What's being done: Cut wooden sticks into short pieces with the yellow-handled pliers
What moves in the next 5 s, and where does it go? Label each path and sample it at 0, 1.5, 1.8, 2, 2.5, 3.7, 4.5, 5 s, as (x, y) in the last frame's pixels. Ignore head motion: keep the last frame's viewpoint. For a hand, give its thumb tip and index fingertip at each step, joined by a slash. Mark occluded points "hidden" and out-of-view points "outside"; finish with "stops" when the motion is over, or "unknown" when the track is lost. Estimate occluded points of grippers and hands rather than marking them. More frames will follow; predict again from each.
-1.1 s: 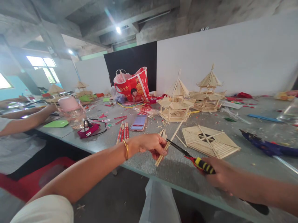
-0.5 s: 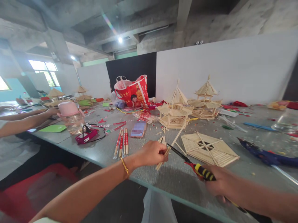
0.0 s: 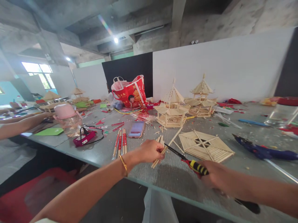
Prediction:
yellow and black handled pliers: (195, 165) (219, 121) (216, 118) (209, 118) (227, 116) (187, 135) (203, 130) (196, 138)
bunch of short wooden sticks: (160, 155) (165, 139) (167, 140) (166, 141) (163, 138) (166, 136) (170, 133) (178, 137)
left hand: (162, 157)/(159, 159) (165, 140)/(162, 145) (164, 141)/(164, 146) (162, 143)/(164, 147) (164, 136)/(161, 142) (171, 135)/(169, 138) (176, 137)/(173, 138) (184, 139)/(182, 139)
right hand: (204, 185)/(199, 180) (238, 127)/(231, 125) (227, 115)/(220, 118) (218, 116)/(212, 117) (232, 118)/(228, 115) (179, 146)/(179, 144) (189, 138)/(194, 136) (186, 146)/(189, 144)

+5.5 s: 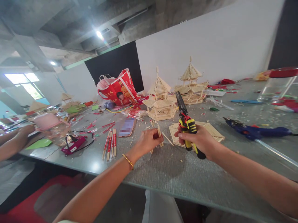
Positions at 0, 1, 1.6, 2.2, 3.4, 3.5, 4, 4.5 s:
left hand: (163, 139)/(162, 140) (162, 140)/(163, 142) (163, 140)/(163, 141) (162, 140)/(162, 141) (163, 133)/(162, 133) (162, 135)/(161, 136) (163, 136)/(163, 139) (162, 141)/(160, 140)

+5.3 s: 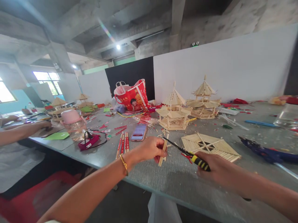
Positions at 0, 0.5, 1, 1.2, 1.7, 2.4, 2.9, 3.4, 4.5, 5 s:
yellow and black handled pliers: (196, 160) (194, 161) (196, 163) (199, 164) (201, 164) (202, 169) (205, 163) (207, 149) (214, 126) (211, 129)
bunch of short wooden sticks: (163, 151) (162, 154) (163, 157) (163, 158) (164, 159) (163, 160) (164, 152) (160, 145) stops
left hand: (167, 157)/(165, 155) (166, 160)/(163, 157) (166, 163)/(165, 160) (167, 163)/(166, 160) (168, 165)/(167, 161) (169, 165)/(166, 161) (169, 156)/(171, 157) (168, 132)/(167, 135) (165, 133)/(162, 138) (158, 135)/(158, 138)
right hand: (199, 170)/(193, 167) (199, 170)/(191, 166) (197, 175)/(194, 173) (199, 176)/(194, 173) (208, 180)/(199, 176) (202, 179)/(197, 177) (214, 178)/(204, 173) (211, 160)/(214, 162) (207, 132)/(203, 128) (205, 135)/(201, 131)

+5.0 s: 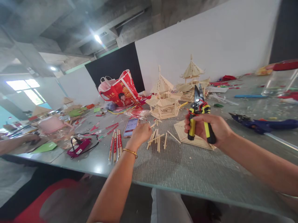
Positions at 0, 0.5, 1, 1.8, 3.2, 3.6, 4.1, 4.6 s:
left hand: (149, 129)/(149, 132) (164, 133)/(160, 136) (151, 134)/(147, 135) (155, 136)/(151, 137) (152, 138)/(152, 138) (152, 136)/(151, 139) (152, 135)/(149, 134) (163, 138)/(157, 137)

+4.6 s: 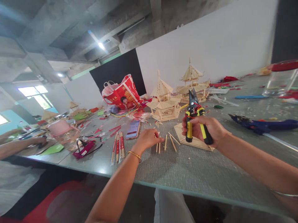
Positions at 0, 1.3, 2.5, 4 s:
yellow and black handled pliers: (196, 115) (195, 114) (197, 116) (215, 135)
left hand: (164, 139)/(158, 139) (165, 138)/(166, 138) (124, 151)/(121, 155) (122, 151)/(120, 155)
right hand: (191, 123)/(187, 119) (190, 122)/(186, 119) (193, 126)/(196, 125) (204, 138)/(219, 133)

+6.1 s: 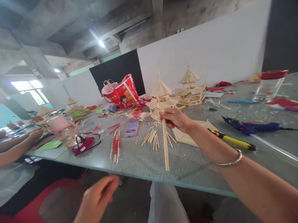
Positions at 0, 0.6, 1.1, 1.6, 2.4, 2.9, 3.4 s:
pair of long wooden chopsticks: (165, 141) (162, 133) (166, 129) (163, 125) (163, 126) (156, 121) (155, 122)
right hand: (159, 113)/(162, 120) (166, 125)/(168, 126) unknown

